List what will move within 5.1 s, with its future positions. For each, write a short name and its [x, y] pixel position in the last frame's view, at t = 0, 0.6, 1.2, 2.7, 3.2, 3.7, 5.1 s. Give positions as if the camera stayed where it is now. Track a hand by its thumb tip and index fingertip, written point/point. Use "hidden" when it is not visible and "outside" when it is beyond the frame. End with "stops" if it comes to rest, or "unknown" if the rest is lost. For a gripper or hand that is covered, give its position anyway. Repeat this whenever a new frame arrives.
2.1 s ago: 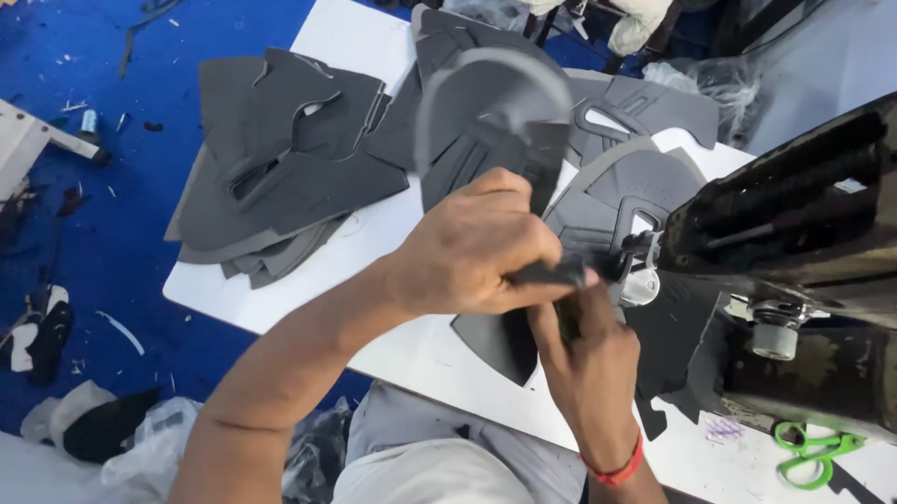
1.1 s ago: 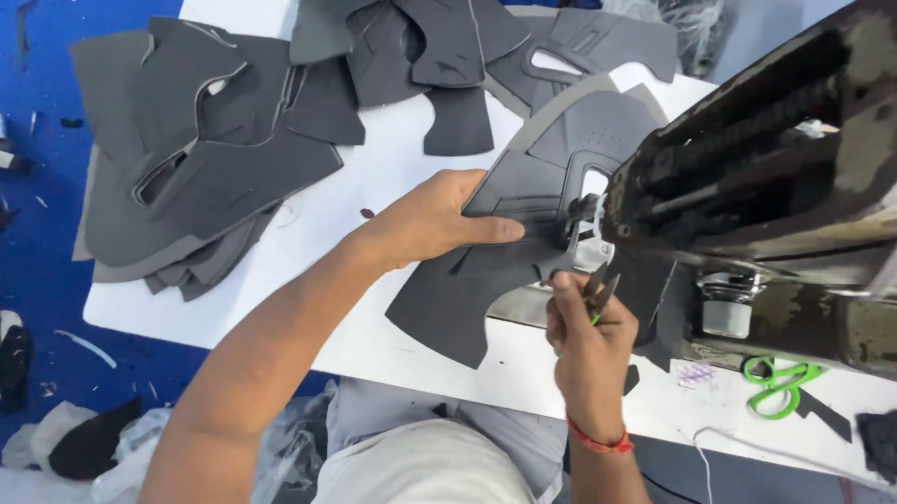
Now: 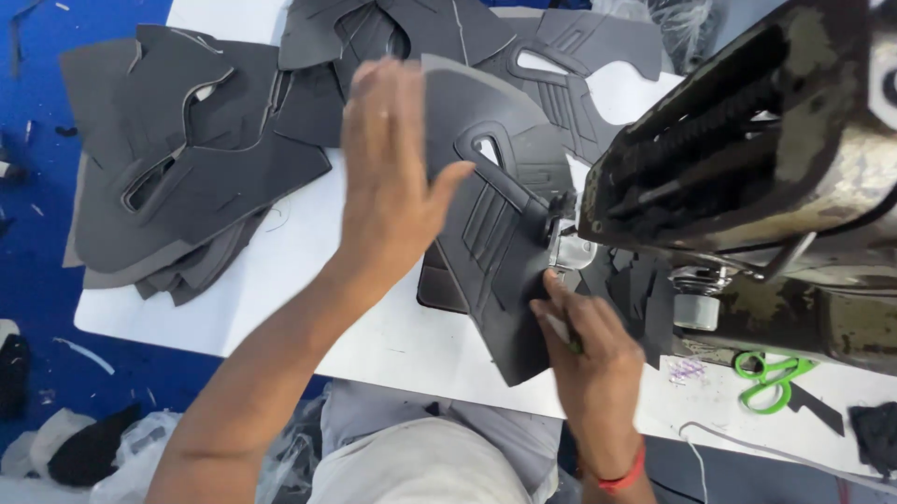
green-handled thread snips: [568, 333] [617, 264] [594, 293] hidden [616, 282] [681, 325] [692, 434]
dark grey shoe upper: [498, 203] [488, 283] [504, 233] [517, 112] [504, 191] [477, 204] [477, 204]
dark grey shoe upper: [179, 161] [179, 161] [179, 161] [179, 161] [179, 161] [185, 193] [448, 401]
small black trim strip: hidden hidden hidden hidden hidden [632, 327] [650, 384]
left hand: [480, 171]/[420, 83] [534, 267]/[531, 231] [539, 225]/[551, 235] [541, 197]/[544, 148] [439, 245]/[442, 202] [253, 224]/[225, 169] [472, 384]/[448, 372]
right hand: [541, 312]/[552, 276] [572, 274]/[590, 243] [559, 272]/[601, 288] [649, 253]/[653, 248] [610, 286]/[622, 270] [654, 300]/[662, 293] [633, 403]/[643, 400]

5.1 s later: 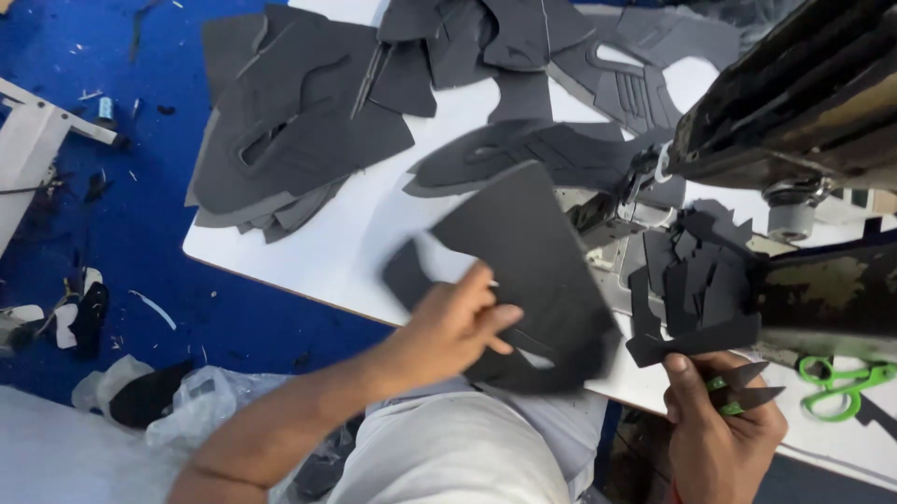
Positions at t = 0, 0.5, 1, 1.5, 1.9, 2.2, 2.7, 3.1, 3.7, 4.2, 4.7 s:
green-handled thread snips: [734, 391] [636, 374] [621, 373] [642, 349] [643, 344] [643, 341] [644, 345] [645, 349] [659, 289] [667, 256] [674, 227]
dark grey shoe upper: [512, 287] [555, 311] [547, 304] [557, 312] [554, 310] [553, 311] [549, 310] [554, 310] [577, 269] [578, 247] [592, 245]
small black trim strip: [694, 340] [587, 324] [581, 320] [587, 333] [581, 330] [583, 327] [581, 325] [587, 328] [599, 283] [603, 251] [618, 236]
left hand: [515, 315]/[492, 303] [556, 317]/[551, 325] [563, 335]/[546, 326] [547, 338]/[545, 310] [544, 336]/[540, 303] [545, 330]/[538, 303] [544, 332]/[533, 303] [548, 335]/[539, 305] [575, 309]/[560, 290] [577, 276]/[549, 274] [591, 248]/[571, 246]
right hand: [674, 358]/[684, 356] [587, 357]/[609, 339] [576, 353]/[597, 335] [615, 329]/[632, 308] [608, 324]/[623, 305] [609, 320]/[623, 305] [608, 320]/[625, 304] [614, 325]/[630, 311] [604, 275]/[663, 288] [604, 243]/[665, 258] [613, 217]/[675, 209]

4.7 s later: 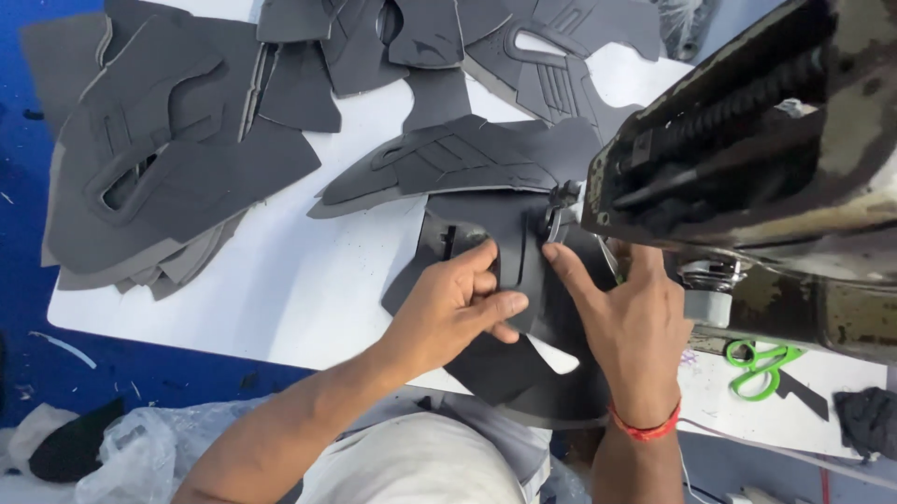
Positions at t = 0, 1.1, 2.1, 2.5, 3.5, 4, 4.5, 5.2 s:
green-handled thread snips: [614, 260] hidden hidden hidden [573, 349] [480, 281] [513, 328] [590, 298]
dark grey shoe upper: [455, 161] [455, 161] [483, 58] [392, 96] [233, 182] [217, 268] [287, 170] [391, 24]
dark grey shoe upper: [519, 301] [534, 270] [554, 243] [560, 232] [545, 250] [545, 250] [545, 250] [541, 219]
left hand: [524, 293]/[504, 286] [535, 230]/[505, 226] [517, 27]/[501, 20] [524, 78]/[473, 58] [421, 187]/[352, 163] [413, 223]/[344, 207] unknown
right hand: [548, 252]/[615, 236] [635, 231]/[609, 196] [620, 164]/[649, 130] [630, 155]/[633, 130] [544, 339]/[589, 318] [442, 264]/[494, 255] [490, 305]/[491, 304] [554, 268]/[537, 276]

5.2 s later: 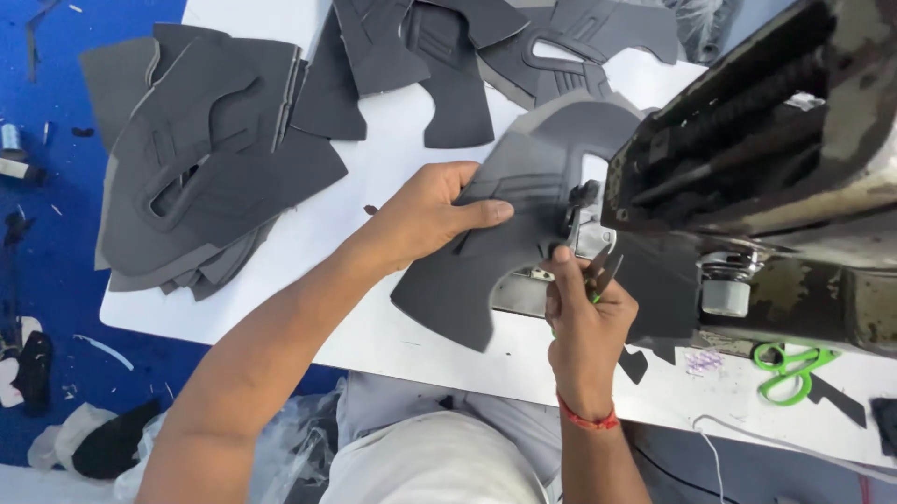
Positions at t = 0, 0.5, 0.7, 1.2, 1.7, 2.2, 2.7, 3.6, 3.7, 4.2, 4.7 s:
green-handled thread snips: [600, 279] [576, 343] [563, 328] [556, 324] [630, 247] [618, 244] [614, 284] [657, 258] [660, 248] [677, 280] [663, 312]
dark grey shoe upper: [547, 203] [504, 211] [508, 201] [511, 196] [496, 249] [501, 223] [513, 208] [524, 168] [528, 157] [493, 104] [513, 147]
left hand: [508, 211]/[513, 203] [497, 263]/[499, 247] [503, 253]/[504, 248] [495, 230]/[477, 185] [542, 266]/[539, 228] [520, 221]/[531, 176] [505, 210]/[512, 132] [533, 212]/[542, 159] [533, 203]/[544, 150] [533, 194]/[529, 137] [401, 205]/[400, 165]
right hand: [564, 253]/[548, 262] [557, 321]/[572, 286] [530, 307]/[556, 266] [527, 299]/[551, 261] [582, 256]/[619, 220] [564, 246]/[599, 216] [573, 273]/[615, 279] [616, 226]/[629, 228] [624, 221]/[636, 223] [650, 254]/[646, 265] [609, 254]/[623, 245]

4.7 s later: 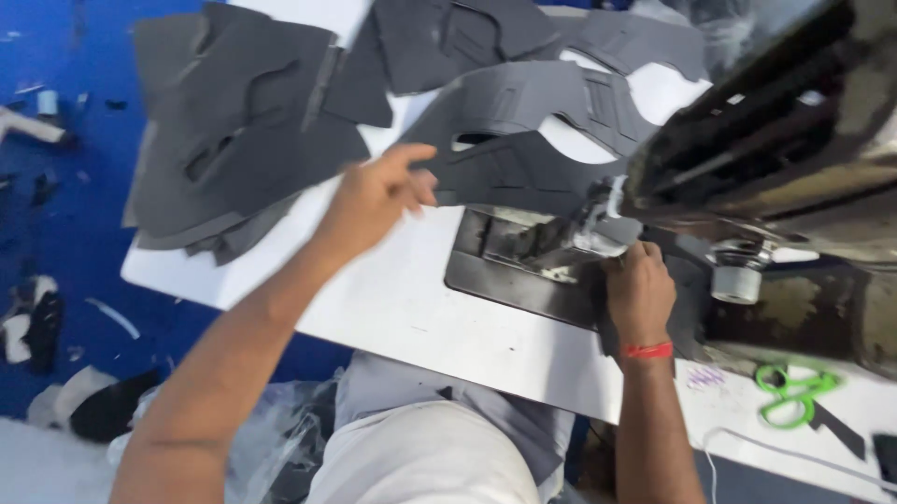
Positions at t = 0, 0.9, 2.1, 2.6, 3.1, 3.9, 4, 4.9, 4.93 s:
green-handled thread snips: [659, 317] [628, 371] [586, 407] [594, 403] [613, 377] [616, 372] [612, 364] [623, 287] [623, 285]
dark grey shoe upper: [238, 133] [136, 142] [507, 347] [511, 343] [512, 340] [520, 334] [523, 335] [530, 315] [531, 314]
small black trim strip: hidden [611, 318] [534, 363] [538, 378] [543, 357] [553, 351] [554, 351] [558, 293] [559, 292]
left hand: [421, 180]/[424, 142] [188, 94]/[164, 60] [497, 354]/[512, 331] [505, 374]/[507, 326] [505, 364]/[502, 324] [515, 362]/[515, 331] [519, 363]/[519, 330] [533, 328]/[537, 301] [533, 327]/[537, 299]
right hand: [611, 259]/[626, 252] [607, 351]/[611, 339] [535, 385]/[557, 367] [551, 375]/[567, 360] [573, 357]/[588, 341] [576, 348]/[600, 337] [569, 343]/[605, 337] [564, 285]/[620, 276] [563, 284]/[620, 275]

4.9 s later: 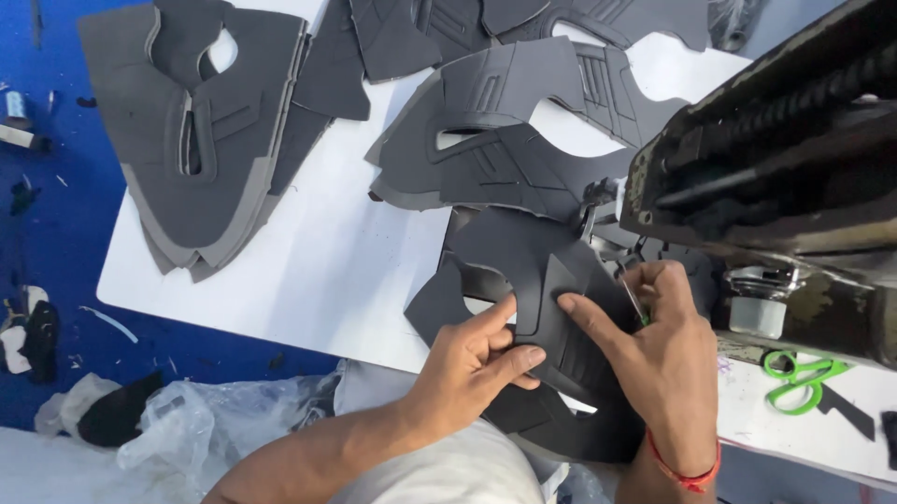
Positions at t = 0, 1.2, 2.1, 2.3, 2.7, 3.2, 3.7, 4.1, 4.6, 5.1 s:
green-handled thread snips: [636, 300] [684, 295] hidden hidden hidden hidden hidden hidden [526, 288] [597, 354]
dark grey shoe upper: [512, 133] [512, 133] [512, 133] [512, 133] [512, 133] [430, 62] [382, 95] [320, 161] [196, 227] [385, 103]
dark grey shoe upper: [533, 329] [553, 296] [575, 273] [580, 269] [574, 257] [564, 259] [567, 251] [604, 240] stops
small black trim strip: [563, 308] [590, 280] hidden hidden hidden hidden hidden hidden hidden hidden
left hand: [534, 350]/[538, 314] [559, 293]/[552, 258] [570, 232]/[550, 225] [571, 222]/[564, 188] [570, 221]/[559, 182] [589, 87]/[534, 74] [536, 119]/[483, 107] [478, 162]/[421, 72] [504, 253]/[492, 191] [510, 171]/[456, 143]
right hand: [568, 299]/[633, 286] [622, 271]/[676, 273] [652, 220]/[684, 188] [663, 202]/[698, 165] [651, 199]/[680, 161] [638, 151]/[659, 114] [650, 132]/[673, 111] [679, 345]/[708, 329] [483, 263]/[521, 265] [558, 329]/[561, 333]

